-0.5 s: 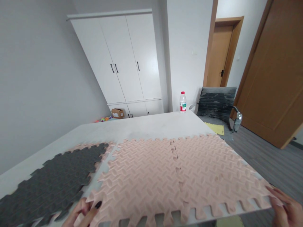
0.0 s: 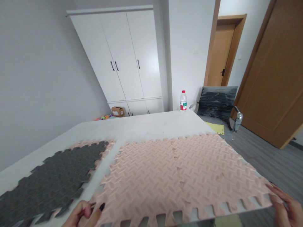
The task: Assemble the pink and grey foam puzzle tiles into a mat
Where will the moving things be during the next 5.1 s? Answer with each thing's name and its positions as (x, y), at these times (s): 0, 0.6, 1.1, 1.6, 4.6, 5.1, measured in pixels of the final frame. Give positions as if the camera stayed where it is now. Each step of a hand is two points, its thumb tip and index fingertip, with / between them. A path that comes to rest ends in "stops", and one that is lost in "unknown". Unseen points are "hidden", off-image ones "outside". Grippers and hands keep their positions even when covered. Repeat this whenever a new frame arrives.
grey foam puzzle tile: (58, 175) (58, 175) (58, 175) (58, 175) (106, 129) (189, 122)

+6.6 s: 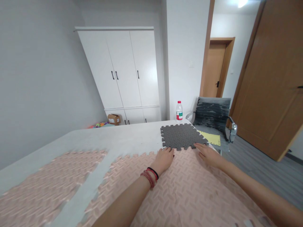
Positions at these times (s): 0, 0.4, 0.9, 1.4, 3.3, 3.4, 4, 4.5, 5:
pink foam puzzle tile: (55, 180) (55, 180) (55, 180) (55, 180) hidden (29, 185) (147, 146) (142, 140) (143, 140)
left hand: (173, 156)/(175, 151) (180, 158)/(176, 149) (183, 157)/(180, 150) (184, 157)/(180, 153) unknown
right hand: (200, 153)/(195, 146) (194, 155)/(190, 148) (201, 151)/(199, 145) (200, 152)/(200, 146) stops

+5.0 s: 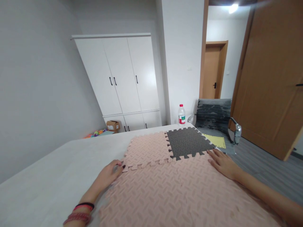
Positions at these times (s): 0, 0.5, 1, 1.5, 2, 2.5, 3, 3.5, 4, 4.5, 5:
left hand: (122, 167)/(122, 166) (123, 168)/(122, 168) (123, 170)/(122, 170) (122, 175)/(125, 169) (130, 180)/(133, 168) (130, 179)/(134, 169) (130, 178)/(134, 169) (134, 177)/(140, 167) (136, 176)/(140, 167) (138, 150)/(140, 151) (170, 138)/(168, 136)
right hand: (210, 160)/(208, 151) (210, 161)/(208, 151) (210, 161)/(208, 152) (175, 168)/(167, 162) (172, 172)/(163, 163) (171, 163)/(167, 159) (153, 172)/(152, 169) (154, 175)/(150, 168) (162, 172)/(159, 166) (207, 143)/(206, 139) (205, 144)/(204, 139)

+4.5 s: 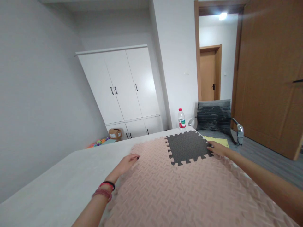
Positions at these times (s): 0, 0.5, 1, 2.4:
left hand: (138, 157)/(141, 158) (170, 143)/(169, 141) (168, 142)/(168, 139) (174, 157)/(169, 147)

